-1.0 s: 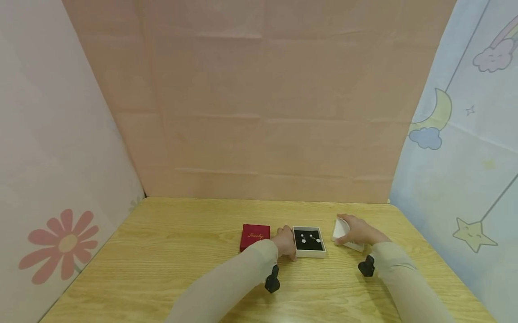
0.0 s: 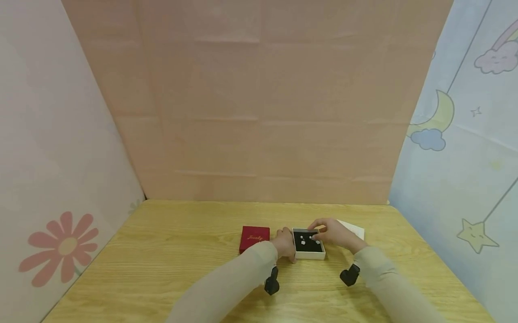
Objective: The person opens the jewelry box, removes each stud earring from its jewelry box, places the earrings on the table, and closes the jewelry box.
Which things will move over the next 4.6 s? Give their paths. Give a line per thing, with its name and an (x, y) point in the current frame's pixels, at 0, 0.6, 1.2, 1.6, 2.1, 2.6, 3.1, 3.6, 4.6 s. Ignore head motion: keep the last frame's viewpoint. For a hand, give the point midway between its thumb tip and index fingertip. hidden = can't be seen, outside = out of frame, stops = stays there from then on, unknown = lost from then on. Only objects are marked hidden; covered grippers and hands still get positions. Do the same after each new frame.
pearl stud earring: (315, 240) (314, 240) (313, 240) (312, 239) (319, 230) (329, 230) (332, 244) (333, 257) (331, 262)
right hand: (315, 237) (315, 242) (316, 243) (316, 241) (323, 231) (333, 231) (337, 246) (339, 261) (336, 266)

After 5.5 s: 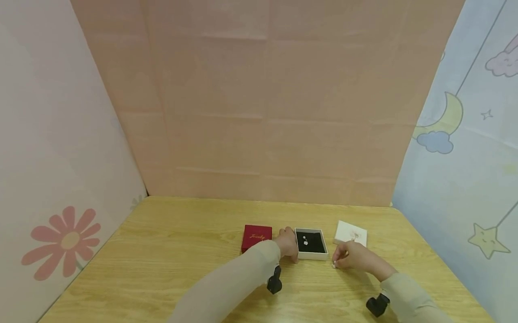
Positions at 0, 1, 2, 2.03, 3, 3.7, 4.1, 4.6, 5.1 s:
right hand: (342, 268) (344, 267) (343, 265) (343, 265) (312, 238) (311, 242) stops

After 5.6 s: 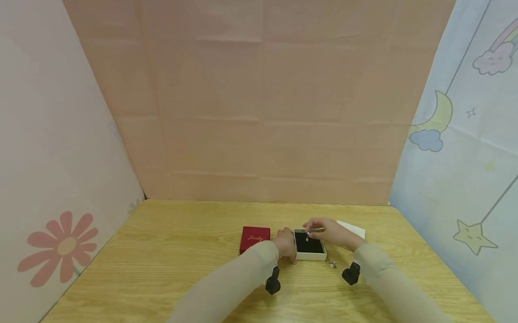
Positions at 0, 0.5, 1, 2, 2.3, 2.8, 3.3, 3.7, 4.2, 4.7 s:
pearl stud earring: (308, 236) (323, 238) (339, 248) (340, 264) stops
right hand: (312, 236) (329, 238) (346, 252) (345, 266) stops

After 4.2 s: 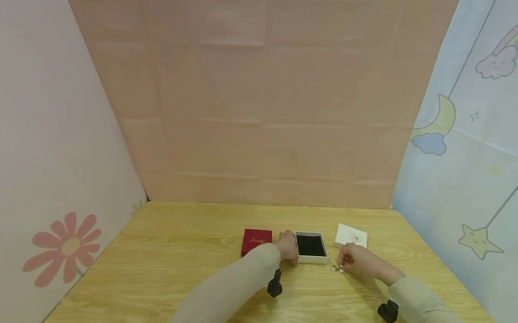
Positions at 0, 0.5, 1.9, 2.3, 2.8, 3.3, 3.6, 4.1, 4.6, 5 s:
white jewelry box lid: (351, 238) (351, 238) (351, 238) (351, 238) (350, 240) (349, 240) (347, 239) (328, 232) (315, 242) (313, 245)
right hand: (347, 271) (348, 271) (351, 222) (348, 229) (345, 239) (344, 242) (342, 238) (323, 234) (309, 245) (308, 248)

